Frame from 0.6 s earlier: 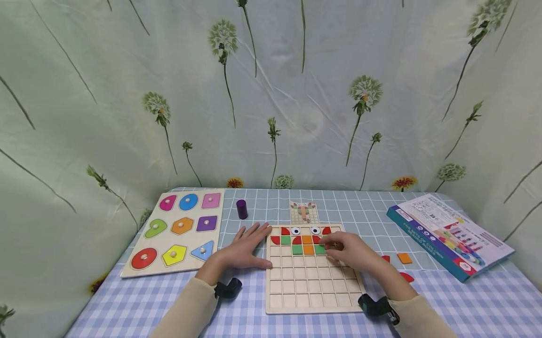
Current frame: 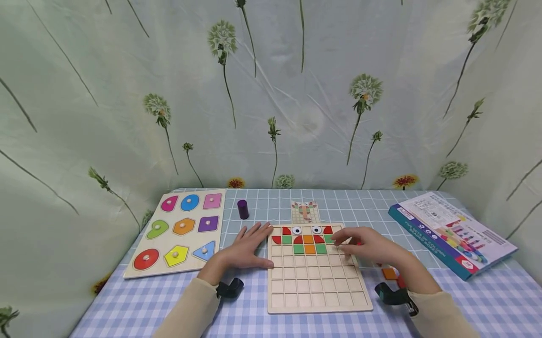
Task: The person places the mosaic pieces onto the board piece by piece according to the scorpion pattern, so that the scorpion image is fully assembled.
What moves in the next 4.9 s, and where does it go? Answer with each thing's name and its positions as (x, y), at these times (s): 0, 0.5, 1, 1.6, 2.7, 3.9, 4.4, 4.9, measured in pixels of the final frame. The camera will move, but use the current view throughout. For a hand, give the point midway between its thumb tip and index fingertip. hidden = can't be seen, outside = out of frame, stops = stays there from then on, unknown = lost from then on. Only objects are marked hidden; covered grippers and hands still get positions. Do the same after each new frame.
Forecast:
red quarter-circle tile: (387, 258) (387, 258) (387, 258) (385, 256) (361, 231) (313, 249) (302, 258) (301, 259)
right hand: (334, 247) (352, 244) (368, 248) (384, 261) (357, 231) (308, 249) (299, 257) (297, 261)

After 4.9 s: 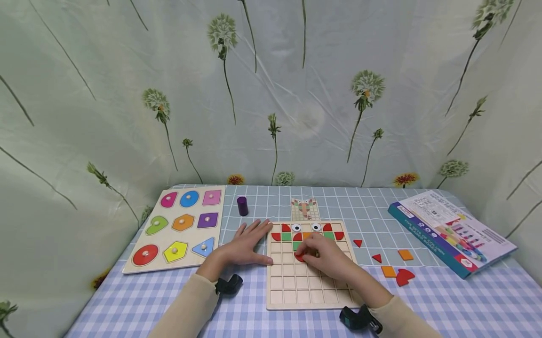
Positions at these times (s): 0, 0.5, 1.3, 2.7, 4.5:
orange square tile: (406, 254) (406, 254) (406, 254) hidden (386, 244)
right hand: (296, 258) (296, 258) (315, 254) (387, 255) (382, 248)

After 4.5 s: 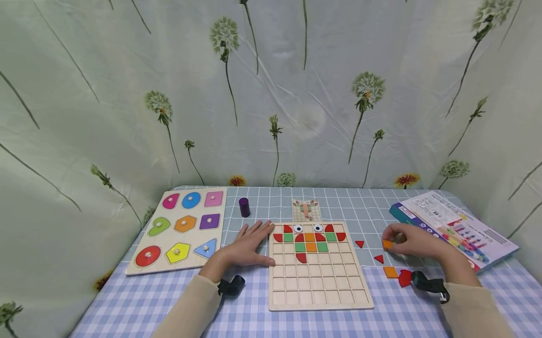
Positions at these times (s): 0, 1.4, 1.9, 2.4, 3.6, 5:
orange square tile: (388, 244) (331, 245) (322, 254) (320, 258) (313, 257) (313, 257)
right hand: (384, 248) (327, 247) (320, 258) (319, 262) (317, 260) (395, 264)

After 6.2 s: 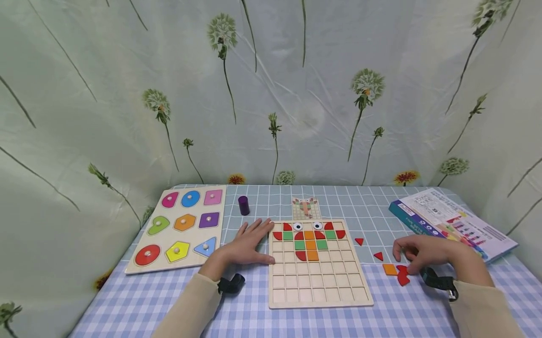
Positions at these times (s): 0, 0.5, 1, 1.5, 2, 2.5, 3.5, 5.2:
red quarter-circle tile: (403, 269) (386, 258) (373, 243) (374, 242) (365, 231) (351, 236) (328, 249) (323, 254)
right hand: (402, 268) (386, 259) (371, 244) (372, 244) (362, 233) (347, 237) (324, 250) (324, 255)

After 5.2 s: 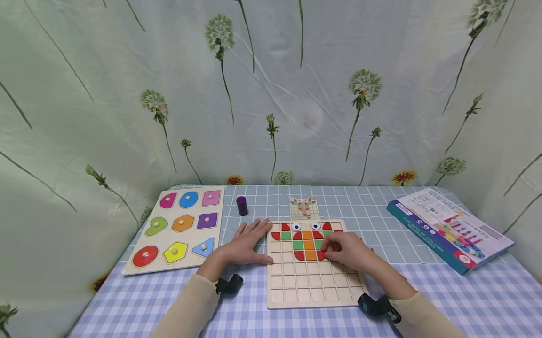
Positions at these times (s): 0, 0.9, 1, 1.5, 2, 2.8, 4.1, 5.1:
orange square tile: (385, 270) (385, 270) (385, 270) (385, 270) (385, 270) (384, 271) (348, 247) (321, 263)
right hand: (322, 255) (331, 246) (334, 245) (357, 255) (379, 266) (380, 271) (350, 250) (321, 265)

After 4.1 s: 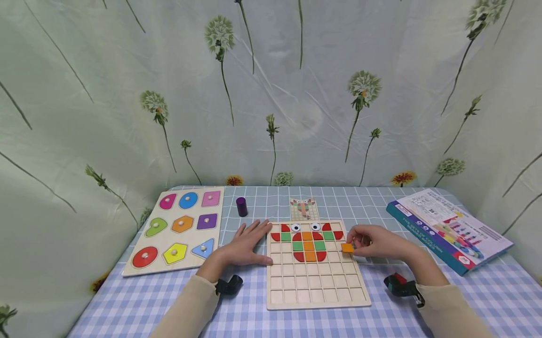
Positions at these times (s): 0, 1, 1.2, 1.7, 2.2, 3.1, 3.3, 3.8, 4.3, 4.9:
orange square tile: (347, 248) (321, 264) (317, 267) (314, 268) stops
right hand: (349, 251) (321, 266) (318, 269) (314, 271) (314, 271) (319, 274) (323, 272) (347, 250) (372, 258) (391, 277)

